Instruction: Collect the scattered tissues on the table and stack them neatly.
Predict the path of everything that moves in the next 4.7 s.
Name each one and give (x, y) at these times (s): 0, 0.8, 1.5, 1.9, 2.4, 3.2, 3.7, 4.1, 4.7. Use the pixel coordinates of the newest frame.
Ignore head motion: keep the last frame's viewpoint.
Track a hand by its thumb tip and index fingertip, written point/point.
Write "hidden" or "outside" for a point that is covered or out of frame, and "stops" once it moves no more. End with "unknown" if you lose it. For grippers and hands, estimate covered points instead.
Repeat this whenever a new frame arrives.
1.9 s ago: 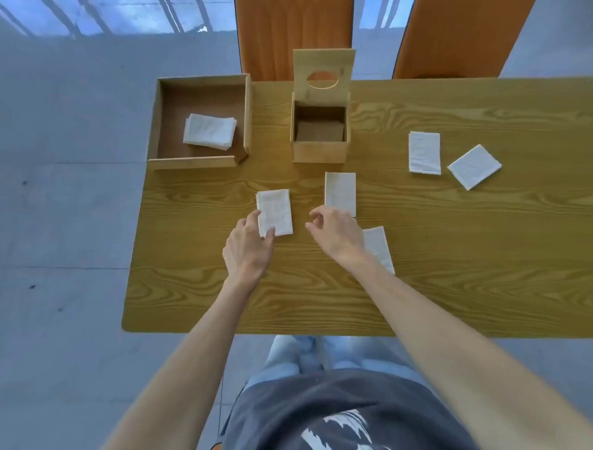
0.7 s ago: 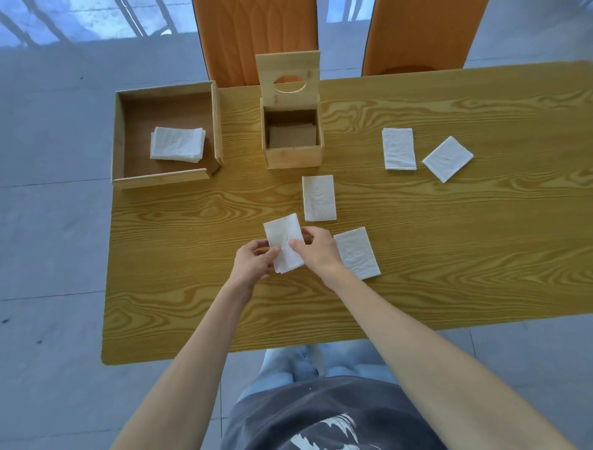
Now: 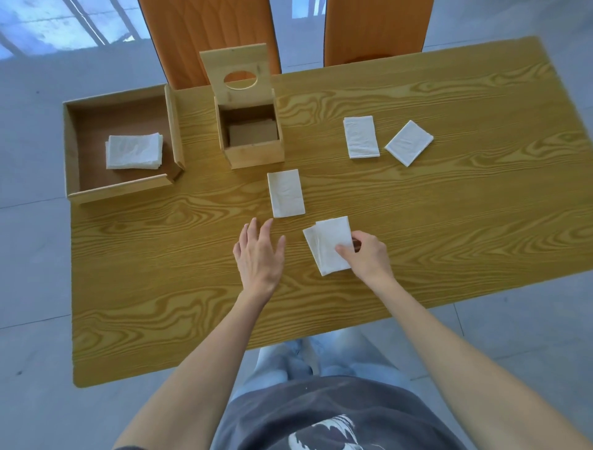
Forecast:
folded white tissue: (335, 243) (324, 245) (320, 245) (324, 250) hidden hidden hidden hidden hidden
folded white tissue: (286, 193) (287, 191) (282, 195) (308, 215) (322, 245) (323, 209) (324, 204) stops
left hand: (280, 236)/(266, 219) (281, 197)/(267, 201) (278, 206)/(271, 207) (303, 228)/(297, 228) (312, 251)/(303, 250) (312, 216)/(301, 205) (313, 204)/(299, 193) stops
right hand: (339, 244)/(343, 244) (333, 238)/(333, 247) (333, 236)/(336, 233) (343, 225)/(342, 228) (336, 237)/(336, 238) (336, 205)/(337, 199) (365, 138)/(372, 133) (365, 139)/(378, 129) (359, 143)/(368, 145)

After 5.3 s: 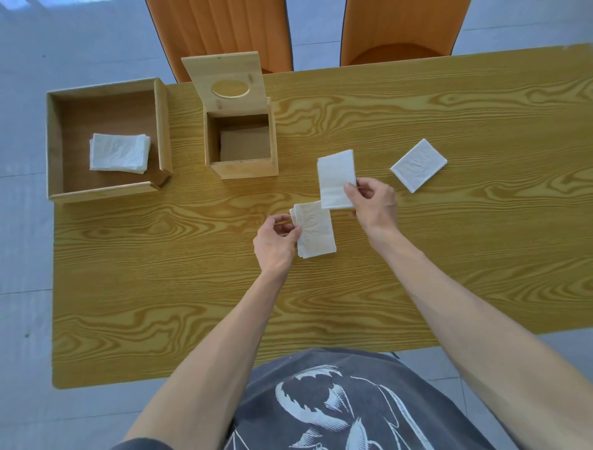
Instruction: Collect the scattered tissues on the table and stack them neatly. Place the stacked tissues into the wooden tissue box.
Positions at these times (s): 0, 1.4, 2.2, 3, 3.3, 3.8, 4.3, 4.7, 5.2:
folded white tissue: (337, 180) (314, 227) (315, 227) hidden hidden hidden hidden hidden hidden
folded white tissue: (419, 165) (418, 161) (415, 164) (319, 219) (317, 223) (312, 226) (307, 225) (296, 228) (299, 241)
left hand: (301, 227)/(290, 218) (303, 229)/(292, 220) (302, 230)/(291, 221) (295, 229)/(290, 222) (299, 228)/(293, 222) (296, 233)/(294, 223) (297, 237)/(288, 221) (282, 242)/(264, 209) (286, 251)/(284, 217)
right hand: (347, 184)/(347, 183) (401, 164)/(411, 164) (408, 175)/(414, 178) (328, 220)/(330, 222) (325, 227)/(335, 222) (322, 224)/(330, 220) (308, 234)/(322, 220) (307, 236)/(306, 220) (313, 249)/(310, 238)

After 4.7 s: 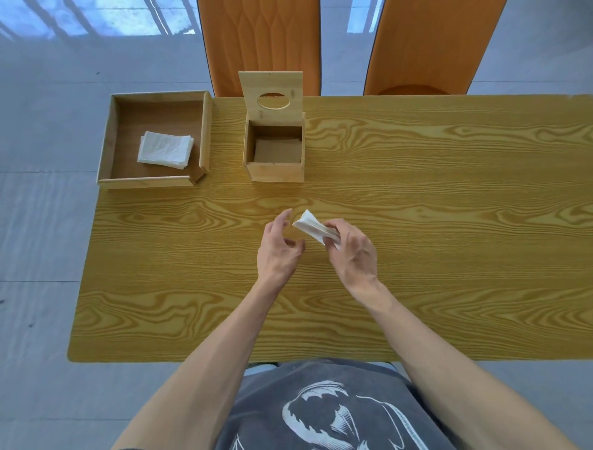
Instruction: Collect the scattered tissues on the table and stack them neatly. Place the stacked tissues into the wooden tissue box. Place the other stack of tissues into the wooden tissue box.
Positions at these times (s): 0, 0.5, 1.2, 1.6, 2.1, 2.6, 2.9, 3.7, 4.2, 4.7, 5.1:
folded white tissue: (317, 229) (318, 242) (319, 244) (303, 226) (272, 162) (272, 140) (271, 148) stops
left hand: (303, 240)/(289, 208) (306, 249)/(307, 217) (306, 248)/(308, 240) (289, 226)/(284, 221) (251, 146)/(249, 147) (252, 122)/(255, 119) (251, 131)/(257, 130) (257, 142)/(251, 126) (246, 132)/(244, 140) (175, 152)/(179, 154) (128, 142)/(127, 140)
right hand: (328, 236)/(328, 221) (331, 250)/(329, 240) (334, 248)/(331, 239) (316, 231)/(323, 216) (298, 153)/(301, 141) (297, 125)/(295, 115) (293, 126)/(293, 126) (301, 143)/(294, 137) (295, 133)/(310, 131) (247, 133)/(252, 123) (175, 139)/(186, 136)

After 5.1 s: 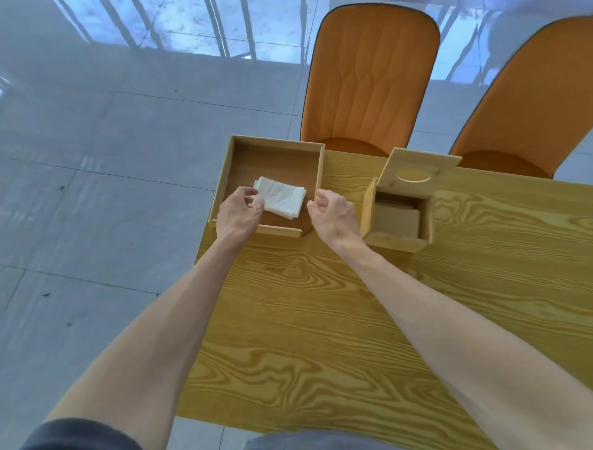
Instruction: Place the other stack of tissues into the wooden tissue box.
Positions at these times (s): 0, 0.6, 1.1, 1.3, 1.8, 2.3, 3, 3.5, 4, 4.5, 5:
stack of white tissues: (279, 198) (278, 196) (275, 204) (273, 201) (299, 233) (317, 277) (396, 228) (410, 212) (402, 218) stops
left hand: (262, 195)/(255, 189) (264, 185)/(248, 179) (267, 202)/(261, 198) (267, 202)/(260, 192) (288, 239)/(285, 228) (301, 287)/(302, 273) (383, 225)/(376, 211) (396, 207)/(389, 199) (389, 200)/(378, 198) (388, 202)/(379, 201) (384, 204)/(367, 188)
right hand: (312, 201)/(317, 196) (293, 197)/(298, 200) (291, 204)/(296, 203) (287, 204)/(295, 197) (308, 246)/(313, 224) (334, 283)/(330, 272) (421, 235)/(420, 219) (433, 213)/(432, 198) (430, 208)/(426, 202) (423, 213)/(421, 212) (422, 216)/(438, 201)

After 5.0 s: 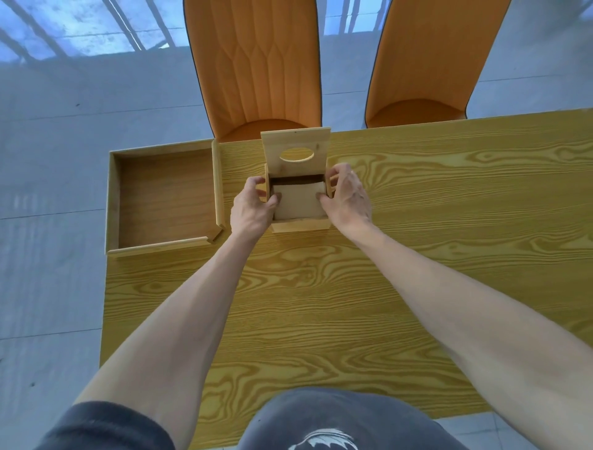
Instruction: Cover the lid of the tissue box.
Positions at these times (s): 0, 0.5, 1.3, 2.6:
wooden tissue box lid with oval hole: (296, 152) (296, 152) (298, 183) (299, 196)
left hand: (279, 191)/(261, 177) (241, 117)/(263, 125) (275, 195)/(270, 189) (277, 219)/(267, 208)
right hand: (320, 193)/(332, 174) (350, 115)/(334, 125) (326, 188)/(330, 182) (333, 206)/(333, 195)

